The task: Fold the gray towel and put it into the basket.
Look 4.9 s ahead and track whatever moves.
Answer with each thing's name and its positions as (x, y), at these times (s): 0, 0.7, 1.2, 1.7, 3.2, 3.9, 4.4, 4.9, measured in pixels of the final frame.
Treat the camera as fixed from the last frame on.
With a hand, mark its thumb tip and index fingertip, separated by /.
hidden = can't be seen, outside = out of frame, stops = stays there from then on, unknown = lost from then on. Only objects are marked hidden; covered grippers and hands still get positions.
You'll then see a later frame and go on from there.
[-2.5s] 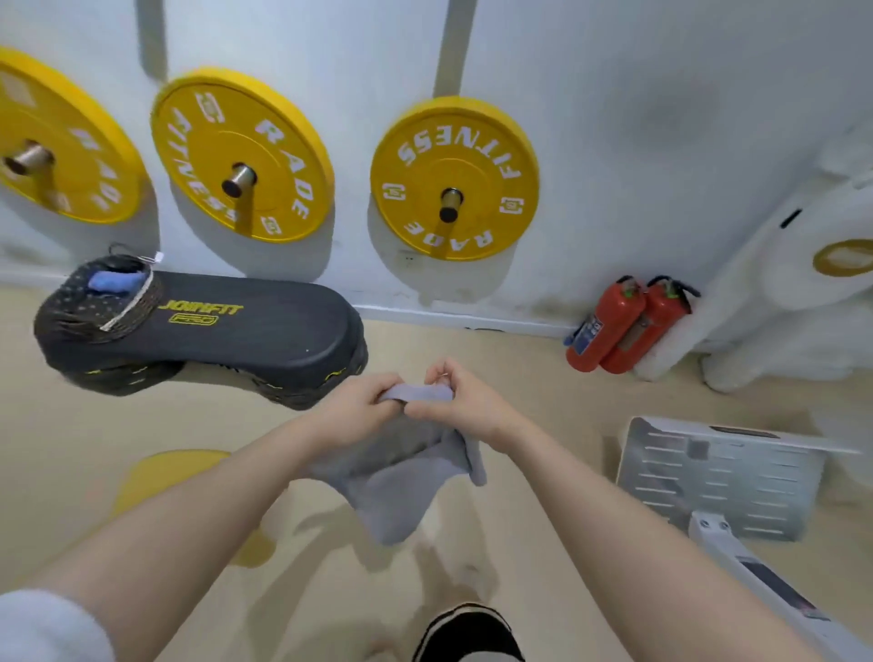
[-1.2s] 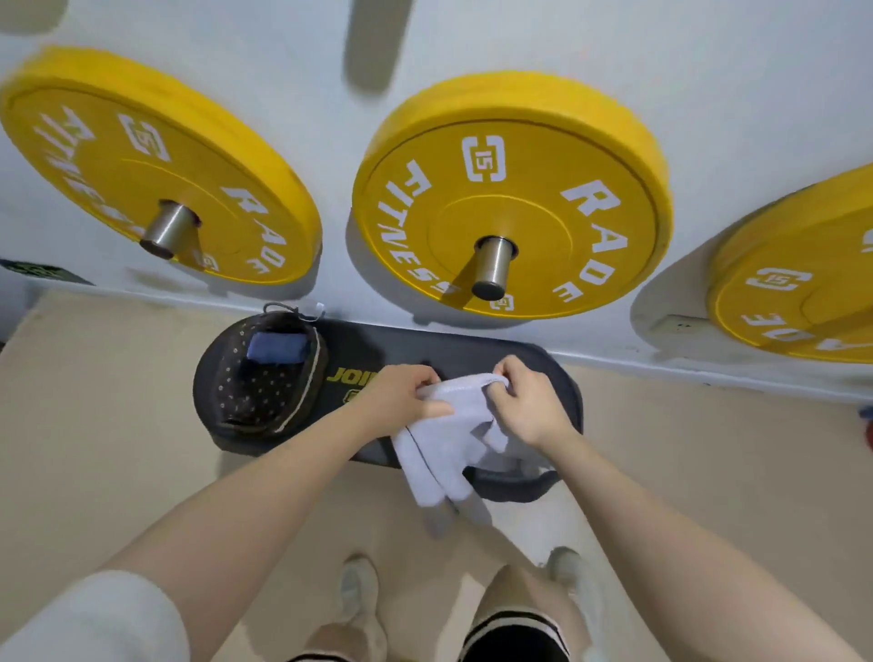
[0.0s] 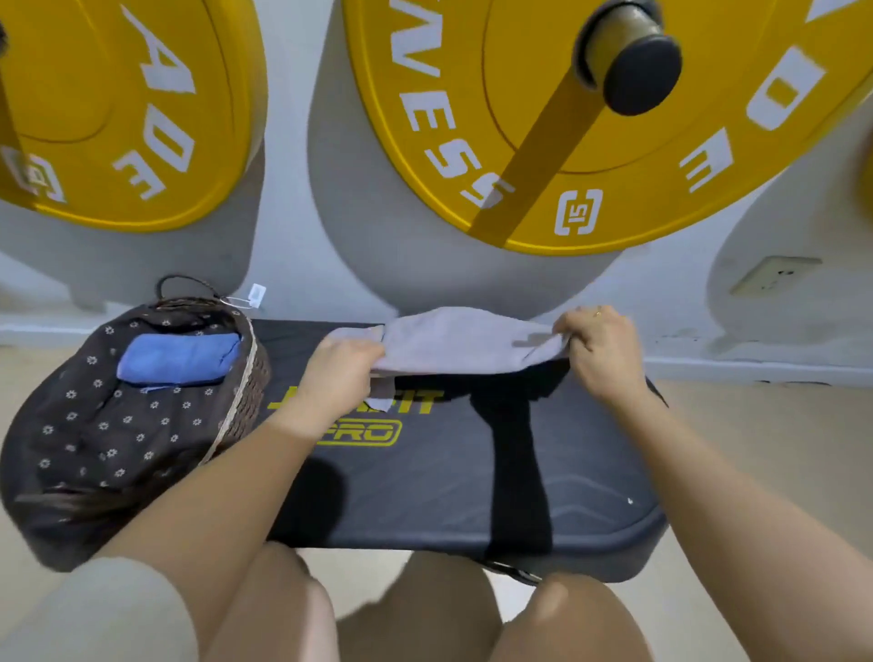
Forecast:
gray towel: (453, 341) (469, 458) (468, 459) (474, 449) (428, 422) (437, 419) (494, 421) (464, 429)
left hand: (348, 381)/(364, 372) (351, 398)/(355, 370) (350, 365)/(348, 373) (349, 376)/(365, 370) (516, 415)/(520, 374) (528, 380)/(518, 347) (302, 447)/(279, 418) (259, 474)/(247, 482)
right hand: (581, 337)/(558, 337) (486, 405)/(481, 403) (453, 383)/(456, 372) (430, 361)/(414, 337) (616, 386)/(623, 380) (627, 346)/(619, 328) (385, 486)/(386, 483) (383, 489)/(368, 477)

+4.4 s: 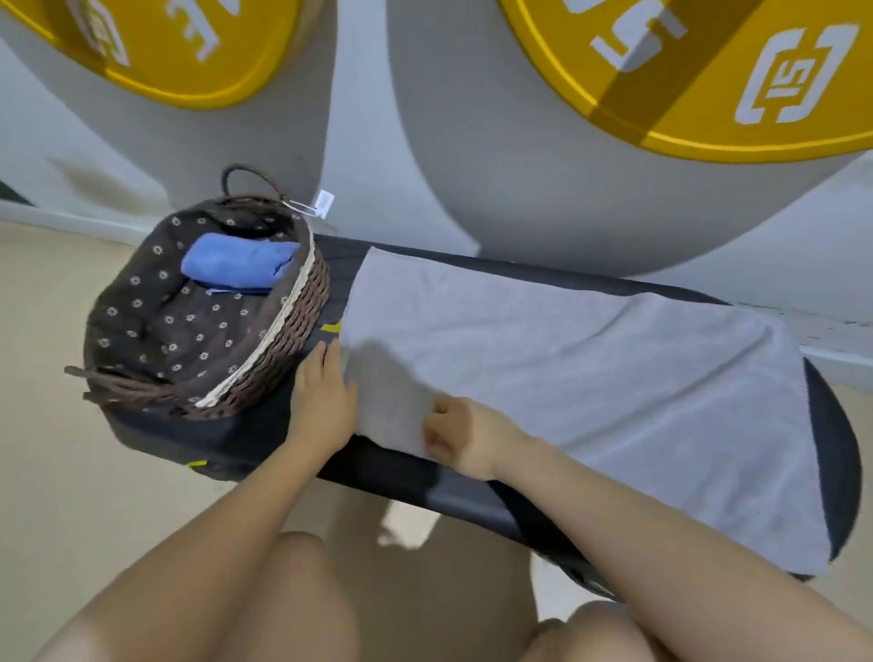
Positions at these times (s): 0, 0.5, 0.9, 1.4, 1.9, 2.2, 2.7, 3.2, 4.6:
gray towel: (580, 389) (538, 391) (514, 386) (480, 388) (521, 415) (520, 414) (464, 380) (447, 382) (483, 376)
left hand: (348, 377)/(329, 341) (300, 396)/(288, 401) (381, 425)/(396, 423) (648, 534)/(658, 476) (649, 565)/(673, 498) (623, 552)/(641, 481) (337, 416)/(334, 394) (308, 427)/(307, 450) (447, 401)/(452, 402)
right hand: (431, 437)/(434, 435) (429, 440)/(415, 424) (485, 434)/(471, 431) (797, 552)/(811, 554) (822, 612)/(834, 628) (826, 555)/(825, 573) (427, 388)/(415, 408) (406, 428)/(404, 439) (466, 409)/(454, 408)

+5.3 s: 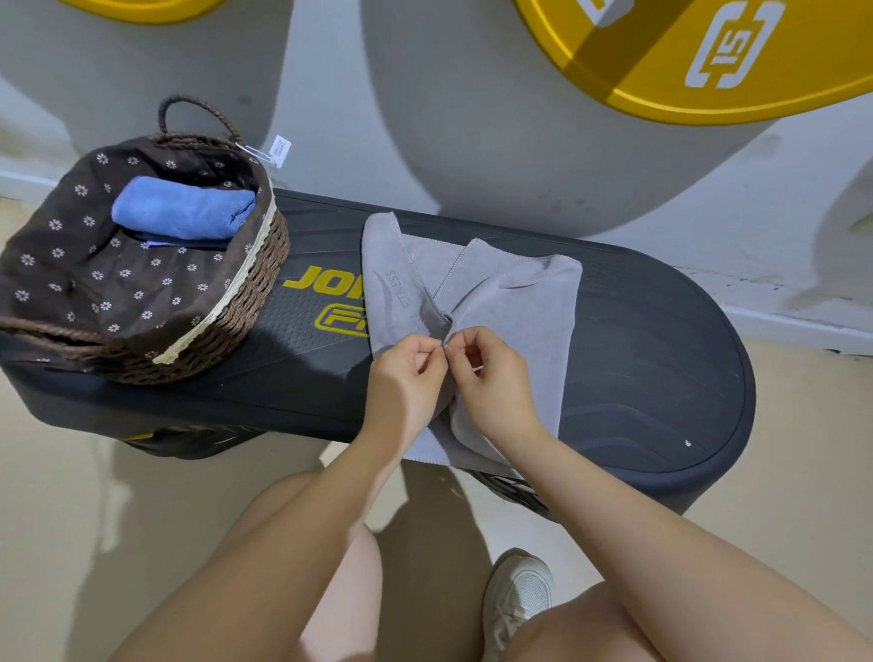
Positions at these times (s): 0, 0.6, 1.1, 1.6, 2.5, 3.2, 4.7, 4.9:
gray towel: (473, 317) (477, 316) (483, 310) (540, 293) (626, 129) (524, 317) (513, 361) (507, 348)
left hand: (439, 350)/(449, 351) (444, 333)/(447, 341) (386, 224)/(396, 224) (380, 181)/(384, 184) (413, 91)/(430, 47) (395, 357)/(399, 367) (409, 362)/(385, 367) (408, 292)/(411, 297)
right hand: (451, 346)/(445, 356) (444, 363)/(450, 346) (557, 368)/(533, 350) (747, 285)/(760, 258) (800, 198)/(814, 148) (610, 428)/(621, 424) (634, 391)/(630, 410) (631, 334)/(621, 342)

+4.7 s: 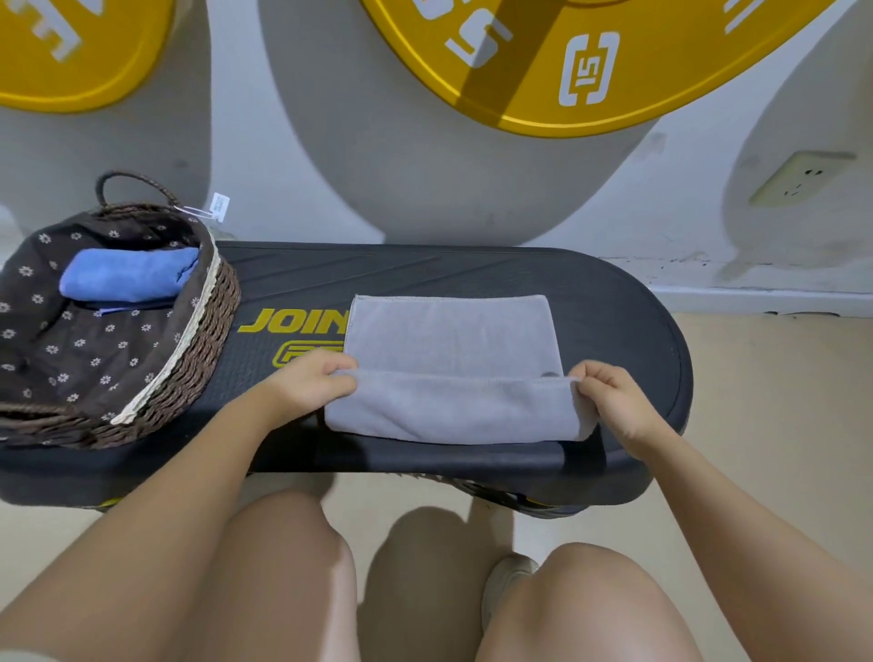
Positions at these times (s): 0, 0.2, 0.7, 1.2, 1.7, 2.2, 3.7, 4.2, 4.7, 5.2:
gray towel: (457, 369) (455, 350) (451, 328) (455, 326) (451, 332) (451, 333) (390, 331) (391, 329) (404, 326) (394, 316)
left hand: (359, 385)/(338, 394) (354, 320)/(357, 324) (353, 291)/(352, 305) (356, 293)/(346, 300) (413, 348)/(395, 322) (427, 335)/(403, 294) (360, 323)/(350, 299) (369, 325)/(335, 330) (361, 331)/(359, 299) (397, 361)/(395, 324)
right hand: (572, 379)/(571, 396) (565, 327)/(558, 336) (533, 286)/(535, 284) (541, 290)/(542, 293) (430, 349)/(434, 312) (538, 336)/(563, 329) (415, 348)/(421, 316) (408, 361)/(433, 302) (408, 352)/(454, 311) (403, 328)/(407, 314)

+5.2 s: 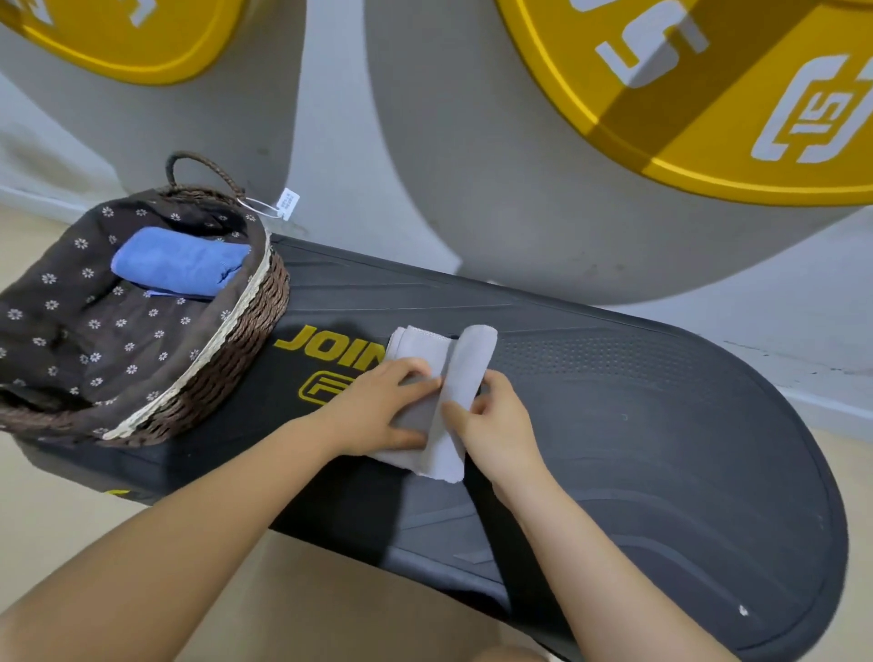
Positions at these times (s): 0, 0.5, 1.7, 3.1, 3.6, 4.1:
gray towel: (436, 400) (374, 384) outside (16, 280) hidden hidden
left hand: (433, 435)/(444, 379) (401, 344)/(397, 338) (71, 267)/(86, 266) (117, 293)/(151, 263) unknown
right hand: (450, 398)/(459, 378) (405, 394)/(385, 379) (101, 298)/(135, 279) (178, 278)/(179, 269) unknown

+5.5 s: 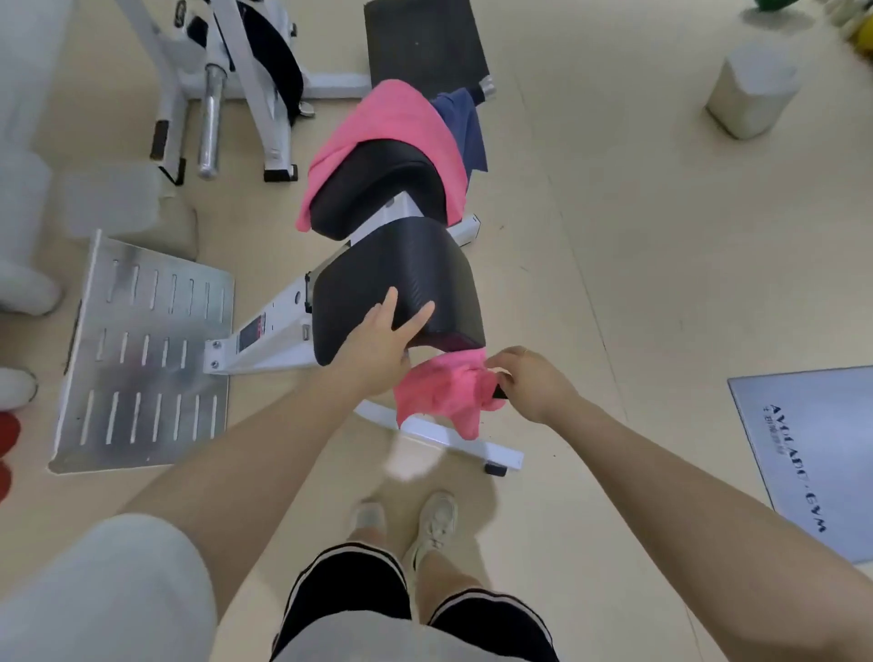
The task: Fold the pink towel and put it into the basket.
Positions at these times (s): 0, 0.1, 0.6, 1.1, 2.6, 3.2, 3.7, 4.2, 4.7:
pink towel: (447, 390) (445, 393) (438, 400) (242, 479) outside outside outside outside outside
left hand: (401, 347)/(427, 297) (402, 344)/(431, 300) (389, 349)/(432, 303) (67, 609)/(119, 584) unknown
right hand: (503, 372)/(484, 367) (492, 369)/(471, 357) (461, 370)/(458, 358) (171, 597)/(168, 591) unknown

